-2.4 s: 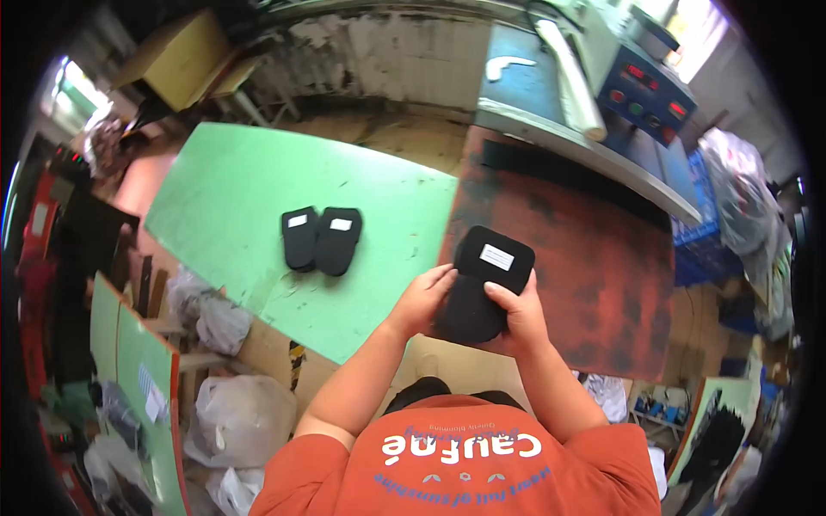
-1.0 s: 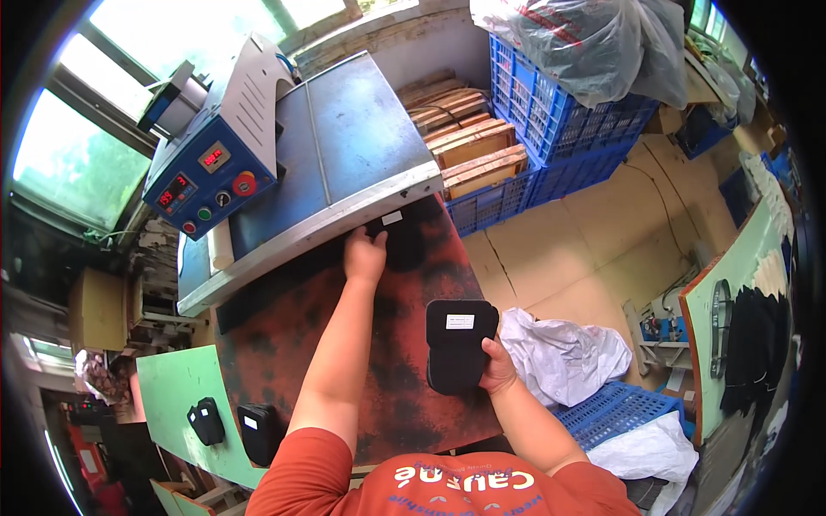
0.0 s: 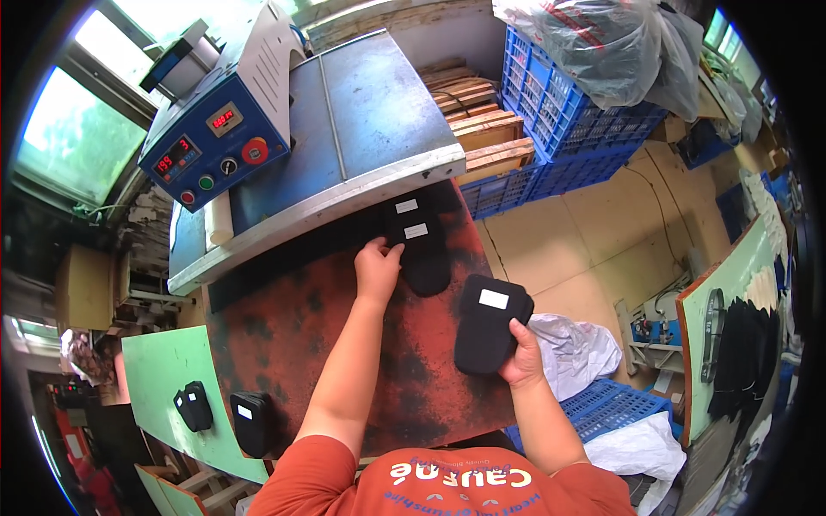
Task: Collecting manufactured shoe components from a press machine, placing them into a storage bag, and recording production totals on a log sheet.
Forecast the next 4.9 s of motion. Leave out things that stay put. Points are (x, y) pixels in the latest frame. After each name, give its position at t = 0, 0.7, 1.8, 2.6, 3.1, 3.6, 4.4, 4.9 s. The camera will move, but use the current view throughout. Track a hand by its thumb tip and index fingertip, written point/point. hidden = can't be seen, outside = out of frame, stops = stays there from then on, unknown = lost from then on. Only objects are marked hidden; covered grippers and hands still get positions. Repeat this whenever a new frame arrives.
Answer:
stack of black labeled shoe pieces: (490, 325) (507, 333) (498, 365) (534, 381) (538, 381) (446, 336) hidden hidden
left hand: (397, 243)/(387, 240) (433, 296)/(431, 283) (464, 342)/(459, 324) (450, 362)/(447, 351) (447, 383)/(442, 371) (336, 243)/(334, 252) (251, 359)/(233, 351) (264, 411)/(240, 404)
right hand: (511, 322)/(498, 303) (527, 317)/(509, 302) (520, 346)/(510, 330) (567, 355)/(547, 346) (580, 359)/(553, 345) (476, 312)/(457, 304) (384, 370)/(377, 360) (298, 434)/(298, 414)

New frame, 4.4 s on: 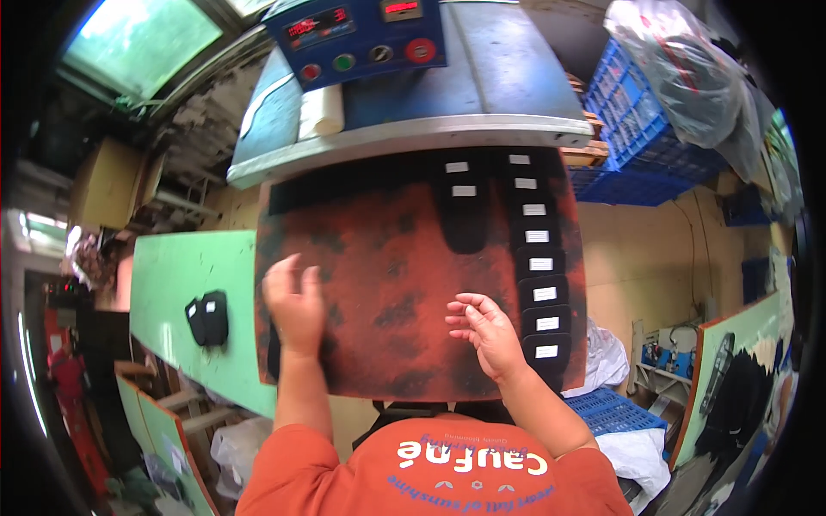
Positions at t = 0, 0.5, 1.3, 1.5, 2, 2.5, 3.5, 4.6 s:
stack of black labeled shoe pieces: (295, 339) (298, 336) (466, 322) (507, 323) (526, 315) (498, 313) (525, 331) (538, 345)
left hand: (314, 272)/(292, 259) (299, 336)/(273, 324) (456, 302)/(447, 287) (490, 303)/(483, 287) (443, 223)/(442, 226) (419, 235)/(419, 237) (450, 252)/(441, 238) (467, 335)/(462, 316)
right hand: (466, 309)/(456, 299) (339, 368)/(339, 345) (486, 330)/(473, 294) (522, 334)/(507, 296) (540, 309)/(521, 290) (502, 306)/(500, 288) (560, 315)/(532, 299) (567, 322)/(541, 310)

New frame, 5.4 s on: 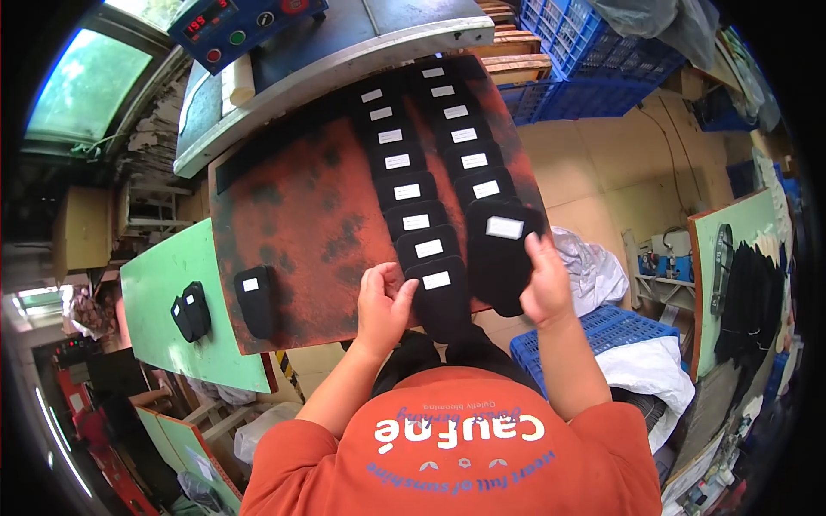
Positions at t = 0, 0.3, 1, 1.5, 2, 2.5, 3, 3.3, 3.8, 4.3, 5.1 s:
stack of black labeled shoe pieces: (258, 301) (258, 301) (258, 301) (256, 302) (310, 234) (348, 221) (356, 228) (379, 229) (396, 252) (411, 261) (427, 303)
left hand: (407, 282)/(392, 265) (328, 178)/(333, 176) (274, 184)/(259, 164) (268, 305)/(261, 290) (314, 235)/(310, 227) (339, 182)/(337, 176) (344, 194)/(342, 184) (319, 190)/(311, 181) (337, 217)/(335, 221) (345, 241)/(341, 234) (345, 270)/(344, 271)
right hand: (529, 237)/(514, 219) (442, 243)/(426, 230) (298, 308)/(308, 291) (276, 299)/(298, 281) (353, 237)/(350, 212) (389, 220)/(381, 207) (400, 223)/(388, 212) (427, 217)/(401, 207) (427, 240)/(418, 222) (451, 237)/(416, 234) (452, 278)/(431, 271)

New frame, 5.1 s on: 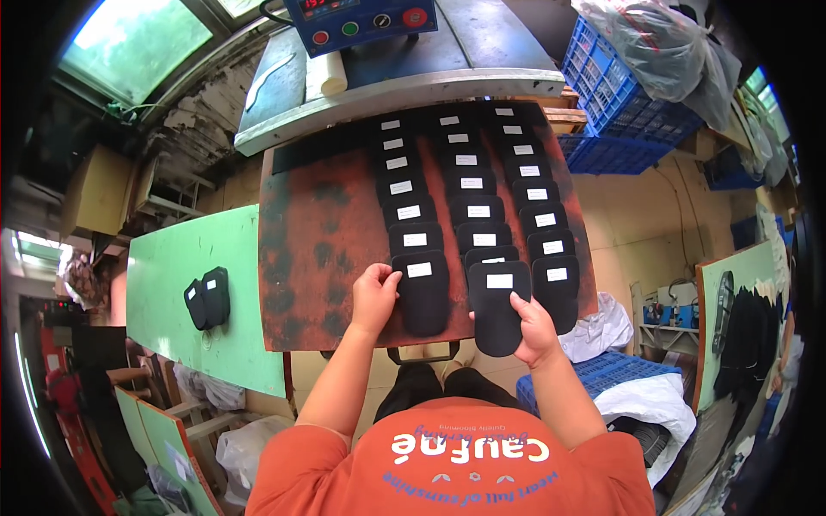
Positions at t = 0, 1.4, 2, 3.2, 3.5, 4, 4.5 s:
stack of black labeled shoe pieces: (216, 297) (228, 274) (340, 251) (399, 224) (394, 238) (396, 256) (399, 275)
left hand: (399, 277)/(397, 278) (233, 299)/(222, 282) (320, 238)/(315, 241) (348, 189)/(347, 185) (357, 202)/(355, 192) (365, 229)/(362, 221) (372, 257)/(369, 240)
right hand: (511, 292)/(491, 285) (261, 306)/(272, 268) (359, 252)/(347, 240) (412, 225)/(405, 212) (408, 238)/(401, 231) (413, 249)/(396, 244) (411, 266)/(398, 261)

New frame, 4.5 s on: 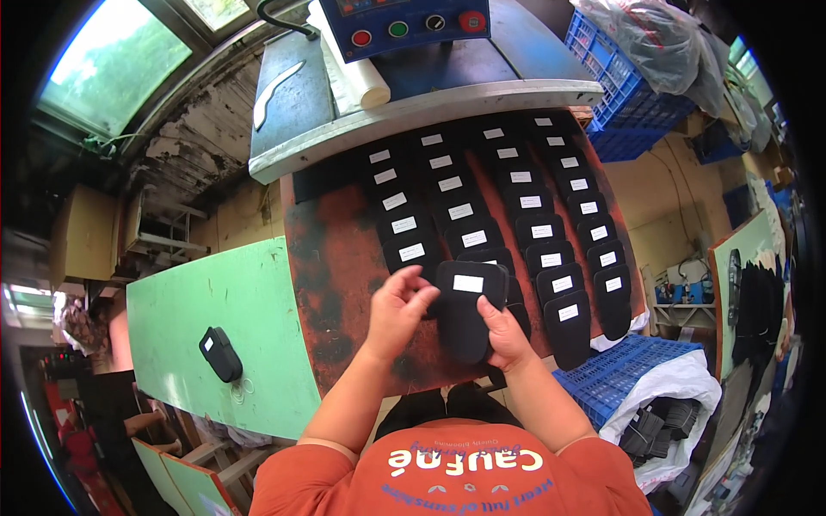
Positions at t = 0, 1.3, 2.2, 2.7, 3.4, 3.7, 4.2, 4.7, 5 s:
stack of black labeled shoe pieces: (470, 310) (496, 334) hidden hidden hidden hidden hidden hidden hidden
stack of black labeled shoe pieces: (221, 353) (221, 353) (221, 353) (213, 354) (380, 268) (401, 255) (372, 263) (393, 258) (390, 263)
black labeled shoe piece: hidden hidden hidden hidden hidden (330, 199) (326, 199) (318, 185) (318, 185)
left hand: (429, 292)/(421, 272) (419, 322)/(409, 312) (307, 323)/(295, 319) (214, 354)/(211, 354) (359, 266)/(350, 255) (313, 202)/(313, 208) (308, 200)/(300, 201) (311, 209)/(313, 213) (305, 216)/(306, 218)
right hand: (478, 297)/(459, 292) (491, 328)/(476, 317) (484, 348)/(486, 316) (333, 383)/(325, 365) (401, 273)/(390, 254) (422, 262)/(406, 243) (387, 265)/(378, 248) (399, 265)/(389, 243) (416, 265)/(387, 246)

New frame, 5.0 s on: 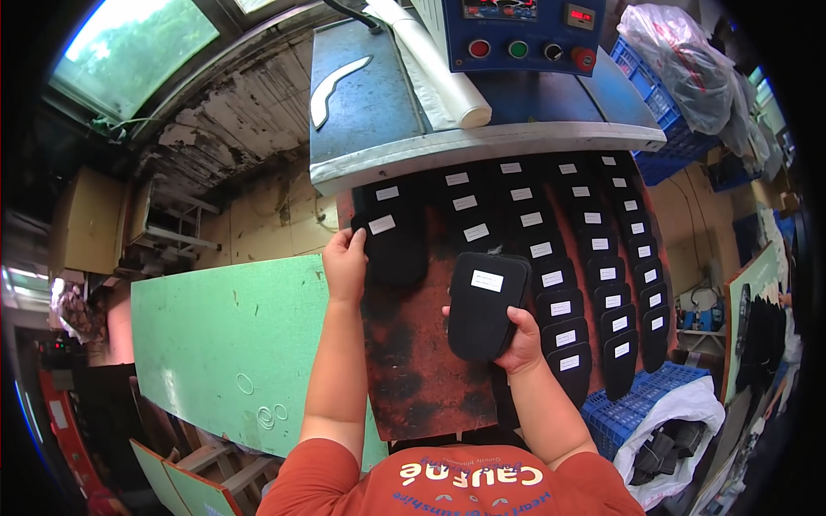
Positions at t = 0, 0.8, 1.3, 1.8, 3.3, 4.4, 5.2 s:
stack of black labeled shoe pieces: (487, 306) (466, 341) (459, 396) (443, 414) (594, 402) (591, 392) (499, 388)
black labeled shoe piece: (394, 248) (395, 227) stops
left hand: (363, 233)/(361, 235) (382, 271)/(366, 255) (377, 396)/(375, 399) (397, 397)/(405, 410) (488, 313)/(485, 310) (474, 364)/(473, 363) (387, 305)/(383, 307)
right hand: (511, 309)/(472, 282) (466, 362)/(464, 316) (466, 393)/(450, 365) (459, 406)/(432, 396) (593, 401)/(562, 363) (585, 386)/(557, 349) (508, 355)/(476, 355)

